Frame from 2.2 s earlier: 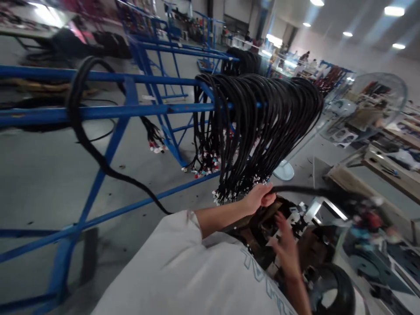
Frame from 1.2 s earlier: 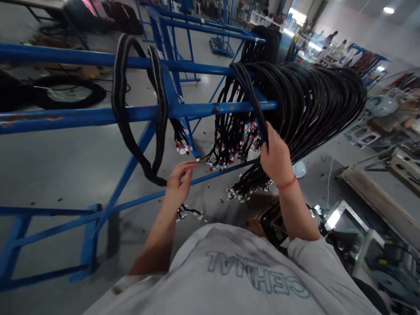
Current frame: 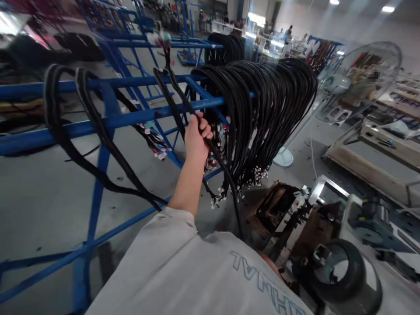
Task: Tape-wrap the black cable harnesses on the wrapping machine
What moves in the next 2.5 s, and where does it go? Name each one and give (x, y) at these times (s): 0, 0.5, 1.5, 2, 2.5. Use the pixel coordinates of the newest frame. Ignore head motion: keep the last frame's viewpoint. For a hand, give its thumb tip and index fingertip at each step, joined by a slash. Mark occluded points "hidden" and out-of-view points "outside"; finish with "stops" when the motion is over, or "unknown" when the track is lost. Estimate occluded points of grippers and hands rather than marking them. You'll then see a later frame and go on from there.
black cable harness with white connectors: (215, 153) (241, 181) (345, 293) (267, 230) (312, 253)
left hand: (197, 113)/(209, 123) (232, 140)/(241, 150) (317, 286)/(310, 278) (263, 218)/(252, 217) (309, 246)/(300, 249)

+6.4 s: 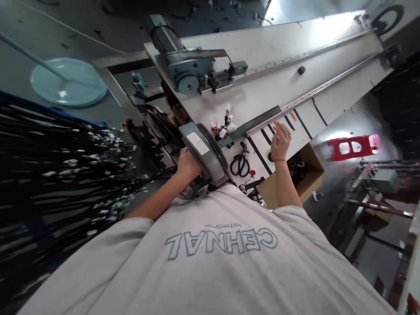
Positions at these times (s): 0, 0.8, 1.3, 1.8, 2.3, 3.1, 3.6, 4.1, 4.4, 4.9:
black cable harness with white connectors: (185, 164) (174, 175) (163, 183) (192, 166) (189, 165) (183, 166) (186, 164) (171, 179) (176, 173) (185, 166)
left hand: (203, 157)/(205, 153) (165, 185)/(165, 189) (159, 196)/(156, 199) (187, 168)/(185, 177) (181, 170)/(180, 178) (172, 172)/(171, 182) (178, 169)/(177, 180) (158, 192)/(158, 195) (168, 182)/(167, 186) (184, 171)/(182, 175)
right hand: (276, 133)/(272, 128) (277, 158)/(282, 152) (265, 166)/(276, 168) (264, 168)/(274, 172) stops

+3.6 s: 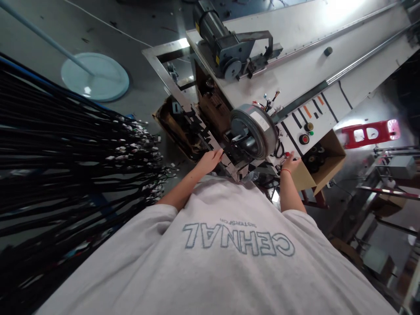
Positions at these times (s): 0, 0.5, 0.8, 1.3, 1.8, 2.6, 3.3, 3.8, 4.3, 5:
black cable harness with white connectors: (228, 147) (213, 161) (219, 155) (226, 149) (225, 149) (215, 157) (224, 154) (219, 158) (230, 150) (242, 142)
left hand: (224, 151)/(220, 161) (205, 172)/(203, 176) (214, 163)/(211, 168) (226, 153)/(223, 157) (223, 157)/(221, 159) (206, 167)/(202, 173) (222, 161)/(218, 166) (205, 171)/(200, 177) (225, 155)/(223, 161) (246, 146)/(239, 147)

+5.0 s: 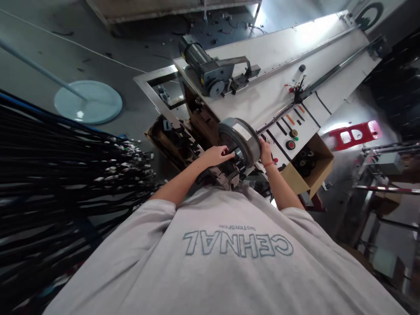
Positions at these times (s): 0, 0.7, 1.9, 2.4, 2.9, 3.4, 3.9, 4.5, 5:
black cable harness with white connectors: (231, 151) (225, 137) (234, 159) (222, 164) (215, 167) (218, 154) (223, 150) (223, 157) (217, 164)
left hand: (235, 155)/(229, 156) (224, 142)/(219, 133) (233, 163)/(234, 162) (221, 170)/(217, 173) (208, 176)/(206, 179) (217, 152)/(216, 159) (218, 157)/(218, 161) (222, 162)/(220, 165) (206, 176)/(204, 179)
right hand: (260, 137)/(251, 142) (240, 156)/(219, 181) (289, 145)/(292, 140) (288, 147)/(292, 141) (288, 147)/(293, 141) (228, 166)/(226, 160) (228, 154)/(228, 152) (223, 150)/(223, 152) (280, 152)/(285, 153)

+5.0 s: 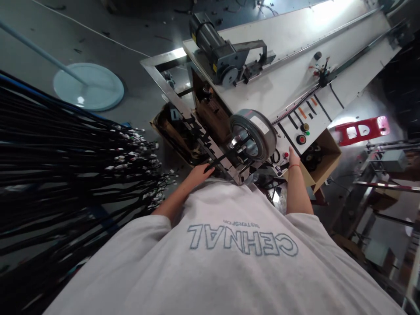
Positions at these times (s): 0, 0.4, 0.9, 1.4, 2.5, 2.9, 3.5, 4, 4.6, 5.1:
black cable harness with white connectors: (226, 157) (226, 157) (227, 155) (235, 147) (225, 156) (230, 151) (238, 147) (232, 150) stops
left hand: (215, 169)/(213, 171) (214, 171)/(212, 175) (216, 168)/(213, 173) (231, 155)/(228, 159) (212, 168)/(209, 174) (224, 158)/(222, 163) (232, 150)/(229, 159) (229, 163)/(223, 167) (216, 163)/(213, 168) (221, 159)/(219, 162)
right hand: (289, 146)/(294, 148) (288, 153)/(295, 157) (289, 152)/(295, 156) (288, 152)/(293, 156) (288, 153)/(296, 156) stops

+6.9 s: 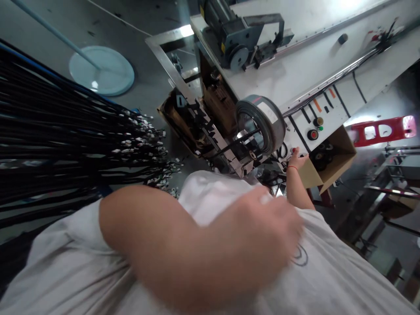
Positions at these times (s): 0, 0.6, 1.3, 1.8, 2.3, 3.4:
black cable harness with white connectors: (239, 140) (230, 143) (240, 137) (241, 139) (231, 145) (289, 111)
left hand: (266, 200)/(266, 199) (213, 161)/(210, 165) (234, 142)/(230, 152) (238, 144)/(231, 153) (213, 160)/(211, 165) (236, 140)/(237, 147)
right hand: (298, 148)/(308, 152) (297, 148)/(307, 153) (298, 148)/(307, 153) (301, 148)/(305, 152) (297, 148)/(307, 153) (298, 148)/(300, 148)

